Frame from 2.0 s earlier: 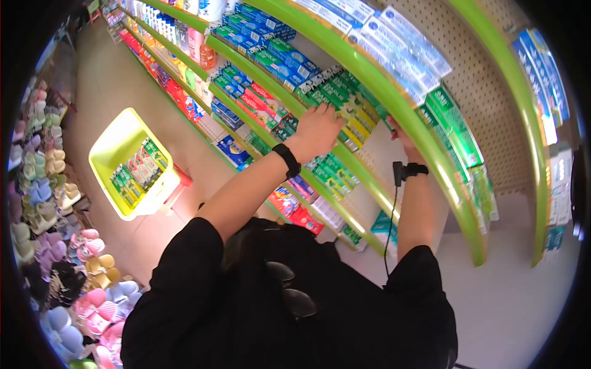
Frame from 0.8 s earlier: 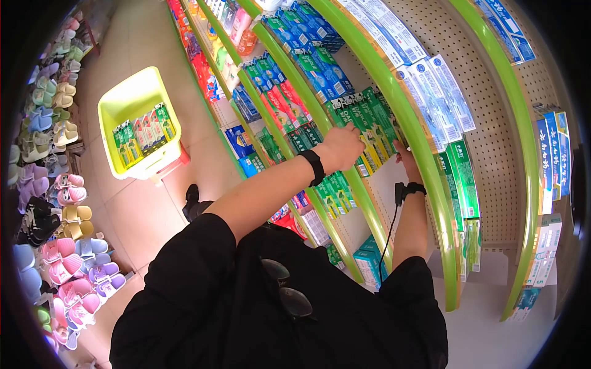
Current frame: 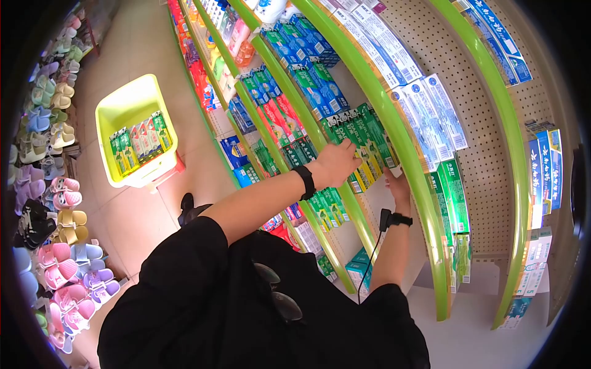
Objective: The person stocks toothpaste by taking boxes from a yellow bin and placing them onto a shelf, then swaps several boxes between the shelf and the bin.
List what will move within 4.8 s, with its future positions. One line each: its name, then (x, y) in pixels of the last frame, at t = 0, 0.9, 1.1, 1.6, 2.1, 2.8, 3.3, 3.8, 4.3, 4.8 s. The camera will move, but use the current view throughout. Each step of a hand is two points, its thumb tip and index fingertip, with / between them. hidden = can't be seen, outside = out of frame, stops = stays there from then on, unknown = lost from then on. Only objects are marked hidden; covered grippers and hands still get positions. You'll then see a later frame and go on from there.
green and yellow Darlie toothpaste box: (128, 149) (128, 149) (128, 149) (126, 148) (126, 137) (181, 81) (236, 155) (373, 175) (373, 161) (365, 144)
left hand: (343, 175)/(351, 163) (166, 125)/(160, 132) (144, 147)/(137, 147) (134, 156)/(133, 146) (141, 155)/(134, 137) (174, 122)/(181, 80) (217, 147)/(238, 129) (350, 171)/(372, 157) (342, 183)/(360, 166) (344, 184)/(356, 167)
right hand: (382, 168)/(396, 163) (206, 151)/(210, 143) (179, 136)/(182, 127) (170, 150)/(175, 143) (169, 137)/(176, 128) (158, 117)/(187, 95) (244, 163)/(243, 156) (391, 211)/(382, 208) (386, 183)/(391, 179) (380, 164)/(385, 163)

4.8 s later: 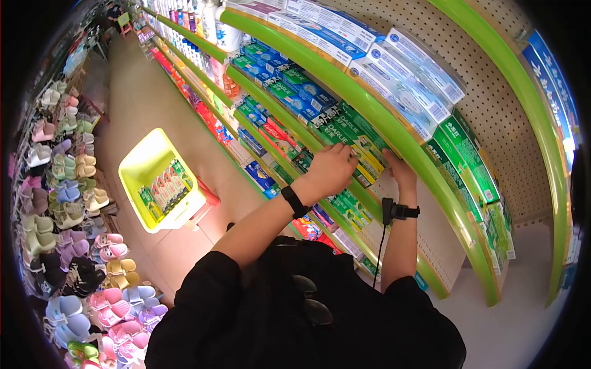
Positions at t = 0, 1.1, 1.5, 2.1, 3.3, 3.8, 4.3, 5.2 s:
green and yellow Darlie toothpaste box: (151, 203) (151, 203) (151, 203) (151, 203) (150, 131) (268, 140) (369, 168) (364, 148)
left hand: (347, 181)/(353, 160) (318, 168)/(320, 154) (177, 187)/(171, 187) (165, 220)/(157, 206) (153, 161)/(155, 138) (250, 183)/(270, 163) (356, 170)/(385, 154) (352, 170)/(364, 132)
right hand: (384, 148)/(391, 145) (397, 165)/(416, 169) (264, 178)/(266, 176) (193, 183)/(200, 177) (170, 177)/(178, 152) (263, 189)/(279, 163) (384, 192)/(391, 188) (375, 163)/(397, 159)

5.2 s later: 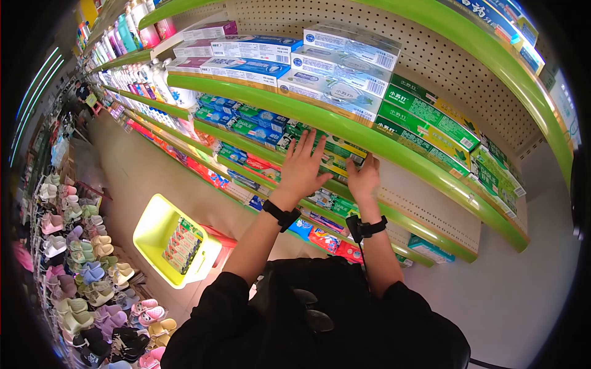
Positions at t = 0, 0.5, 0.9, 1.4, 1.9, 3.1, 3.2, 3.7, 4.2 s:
green and yellow Darlie toothpaste box: (334, 149) (332, 144) (323, 141) stops
green and yellow Darlie toothpaste box: (190, 230) (190, 230) (190, 230) (190, 230) (190, 230) (152, 212) (146, 208) (208, 175) (329, 137)
left hand: (328, 175)/(323, 136) (325, 179)/(320, 137) (307, 179)/(302, 162) (200, 232)/(199, 240) (200, 240)/(199, 239) (162, 219)/(165, 218) (160, 218)/(161, 213) (236, 207)/(234, 193) (324, 188)/(317, 164)
right hand: (349, 159)/(368, 146) (347, 163)/(368, 147) (353, 159)/(377, 150) (257, 219)/(257, 211) (205, 224)/(207, 218) (190, 227)/(193, 217) (183, 227)/(185, 210) (215, 201)/(228, 170) (355, 155)/(362, 132)

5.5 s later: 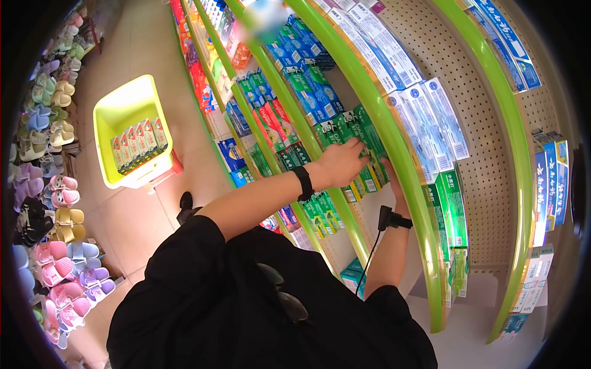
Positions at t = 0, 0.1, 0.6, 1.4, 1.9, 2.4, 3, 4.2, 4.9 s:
white and red toothpaste box: (151, 137) (151, 137) (151, 137) (151, 137) (151, 137) (149, 134) (167, 109) (387, 245) (369, 224)
left hand: (353, 175)/(365, 158) (352, 174)/(364, 158) (353, 173)/(364, 157) (139, 153)/(134, 151) (150, 146)/(154, 125) (153, 144)/(154, 129) (169, 138)/(173, 99) (376, 244)/(399, 239) (344, 238)/(370, 224)
right hand: (384, 160)/(397, 147) (384, 160)/(397, 146) (387, 162)/(403, 149) (180, 140)/(185, 134) (152, 140)/(161, 135) (164, 143)/(174, 139) (174, 149)/(199, 125) (381, 262)/(402, 257) (361, 241)/(383, 231)

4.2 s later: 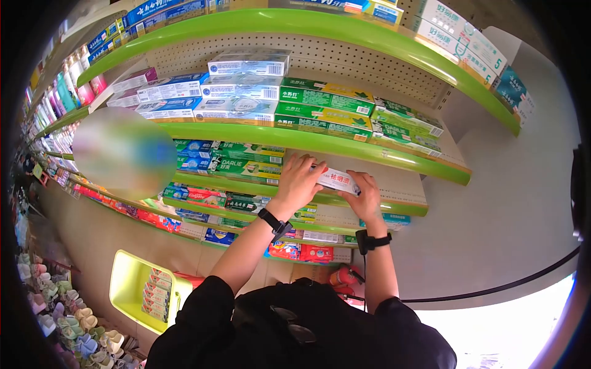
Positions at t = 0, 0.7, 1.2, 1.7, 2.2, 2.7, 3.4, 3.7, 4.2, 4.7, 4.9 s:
white and red toothpaste box: (332, 178) (309, 180) (314, 180) stops
white and red toothpaste box: (157, 291) (157, 291) (157, 291) (157, 291) (157, 291) (156, 290) (138, 258) (167, 241) (271, 219) (338, 192) (375, 176)
left hand: (320, 188)/(326, 167) (300, 210)/(299, 182) (224, 293)/(216, 293) (178, 294)/(175, 294) (164, 292)/(157, 290) (161, 291)/(157, 285) (150, 270)/(135, 251) (178, 259)/(161, 232) (238, 228)/(228, 203) (301, 206)/(293, 177) (307, 201)/(303, 174)
right hand: (341, 194)/(350, 172) (317, 197)/(323, 172) (325, 184)/(340, 169) (182, 263)/(181, 260) (166, 291)/(168, 283) (187, 289)/(193, 284) (154, 280)/(156, 259) (165, 262)/(169, 237) (302, 210)/(290, 209) (372, 193)/(367, 189) (390, 175)/(385, 173)

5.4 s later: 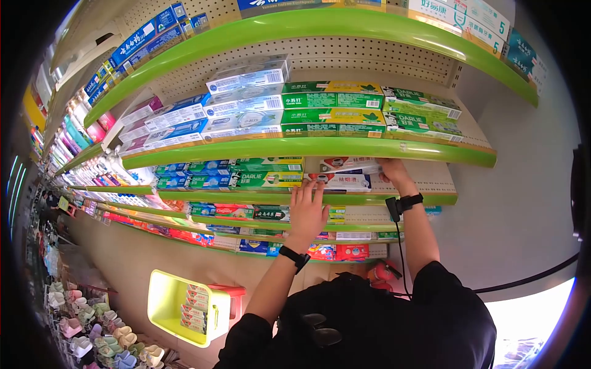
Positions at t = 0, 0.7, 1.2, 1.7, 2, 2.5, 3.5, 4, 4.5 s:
white and red toothpaste box: (351, 165) (335, 165) stops
white and red toothpaste box: (195, 313) (195, 313) (195, 313) (195, 313) (195, 313) (195, 313) (187, 307) (180, 260) (220, 278)
left hand: (327, 206)/(323, 183) (330, 210)/(323, 183) (331, 213)/(321, 183) (250, 260)/(249, 256) (228, 300)/(222, 299) (198, 305)/(195, 305) (205, 308)/(193, 300) (192, 282)/(176, 259) (217, 293)/(208, 271)
right hand: (376, 153)/(376, 155) (359, 170)/(360, 158) (355, 176)/(362, 162) (348, 176)/(364, 159) (355, 181)/(371, 175) (211, 272)/(212, 267) (224, 291)/(227, 284) (183, 290)/(187, 264) (220, 284)/(227, 278)

